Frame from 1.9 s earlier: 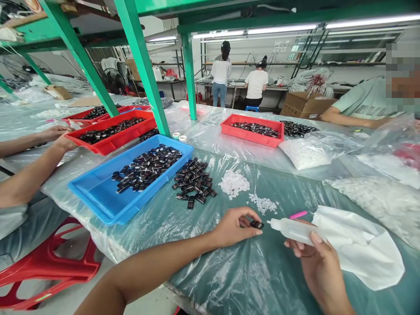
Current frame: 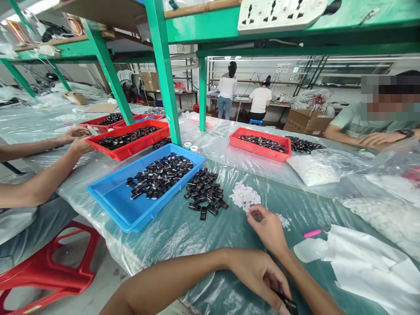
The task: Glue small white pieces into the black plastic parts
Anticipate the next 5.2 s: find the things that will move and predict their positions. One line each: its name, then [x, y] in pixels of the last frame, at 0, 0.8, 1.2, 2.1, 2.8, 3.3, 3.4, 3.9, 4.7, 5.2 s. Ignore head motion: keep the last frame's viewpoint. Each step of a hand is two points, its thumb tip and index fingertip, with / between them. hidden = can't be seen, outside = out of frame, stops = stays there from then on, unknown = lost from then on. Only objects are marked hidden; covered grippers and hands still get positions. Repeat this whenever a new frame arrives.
black plastic part: [288, 304] [261, 220] [259, 217] [259, 217] [262, 218] [262, 220] [261, 222] [234, 181] hidden hidden
left hand: outside/[292, 311] [271, 225]/[269, 230] [269, 222]/[265, 231] [269, 223]/[268, 219] [271, 225]/[273, 225] [271, 226]/[274, 229] [270, 227]/[272, 231] [244, 187]/[242, 176] [205, 201]/[210, 194] [222, 200]/[222, 198]
right hand: [249, 212]/[249, 212] [273, 223]/[269, 215] [271, 225]/[267, 213] [270, 219]/[265, 215] [272, 223]/[270, 215] [271, 227]/[268, 218] [272, 227]/[268, 219] [287, 226]/[290, 206] [288, 270]/[277, 257] [287, 268]/[276, 256]

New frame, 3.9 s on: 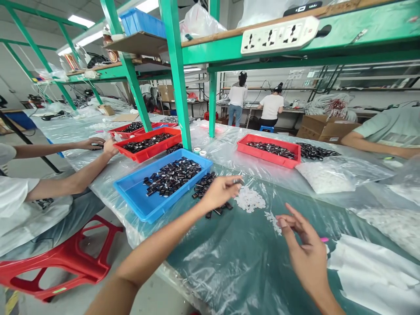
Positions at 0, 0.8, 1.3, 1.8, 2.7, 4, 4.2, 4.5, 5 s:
translucent glue bottle: [326, 250] [326, 250] [326, 250] [326, 250] [326, 250] [326, 250] [326, 250] [326, 250] [312, 251]
black plastic part: hidden hidden hidden hidden hidden [249, 200] [251, 201] [254, 202] [262, 220]
left hand: [244, 186]/[244, 177] [211, 200]/[216, 194] [226, 200]/[226, 198] [247, 208]/[249, 204] [227, 203]/[230, 201] [250, 195]/[253, 196] [249, 195]/[254, 198] [258, 207]/[260, 203] [268, 229]/[267, 222]
right hand: [284, 224]/[288, 206] [285, 266]/[272, 251] [285, 265]/[272, 251] [288, 262]/[276, 250] [286, 261]/[274, 250] [287, 263]/[274, 249] [300, 262]/[289, 246] [323, 245]/[334, 224] [313, 261]/[306, 240]

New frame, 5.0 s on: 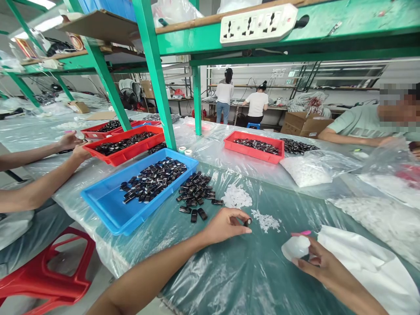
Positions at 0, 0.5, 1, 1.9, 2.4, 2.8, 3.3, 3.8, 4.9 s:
translucent glue bottle: [296, 248] [293, 234] [295, 238] [286, 249] [285, 249] [284, 251] [283, 255] [284, 253] [282, 250]
black plastic part: [247, 222] [249, 235] [254, 238] [251, 235] stops
left hand: [253, 232]/[253, 223] [259, 250]/[256, 240] [260, 250]/[259, 239] [257, 246]/[257, 235] [257, 246]/[258, 235] [258, 247]/[259, 235] [256, 243]/[255, 236] [255, 239]/[263, 234] [255, 244]/[257, 234]
right hand: [297, 258]/[291, 237] [294, 240]/[283, 233] [304, 240]/[300, 247] [286, 246]/[281, 239] [284, 250]/[281, 241] [283, 253]/[282, 241] [280, 256]/[281, 246] [282, 255]/[282, 243] [281, 251]/[280, 242]

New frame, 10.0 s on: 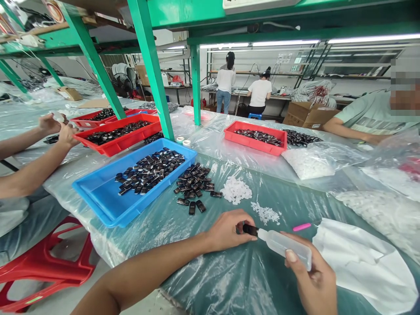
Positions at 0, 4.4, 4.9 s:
translucent glue bottle: [287, 248] [307, 231] [309, 230]
right hand: [287, 250]/[284, 238] [303, 234]/[310, 224] [304, 234]/[311, 222]

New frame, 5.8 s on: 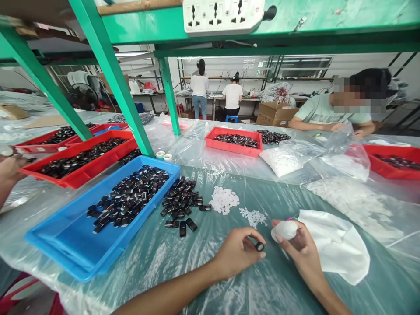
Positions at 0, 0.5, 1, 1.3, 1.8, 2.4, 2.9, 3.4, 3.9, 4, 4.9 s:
translucent glue bottle: [285, 231] [290, 234] [289, 222] [289, 237] [282, 240] [284, 246] [286, 250] [288, 254] [285, 235] [285, 236] [285, 242]
black plastic part: [257, 245] [251, 244] [250, 241] stops
left hand: [270, 258]/[268, 246] [265, 257]/[256, 244] [262, 252]/[257, 240] [262, 253]/[257, 240] [257, 246]/[255, 235] [256, 248]/[256, 235] [255, 247]/[257, 236] [258, 247]/[256, 238] [252, 244]/[254, 239] [252, 244]/[253, 239] [257, 248]/[254, 238]
right hand: [277, 238]/[285, 223] [293, 236]/[281, 228] [296, 224]/[287, 219] [297, 232]/[287, 236] [290, 238]/[277, 229] [285, 241]/[278, 235] unknown

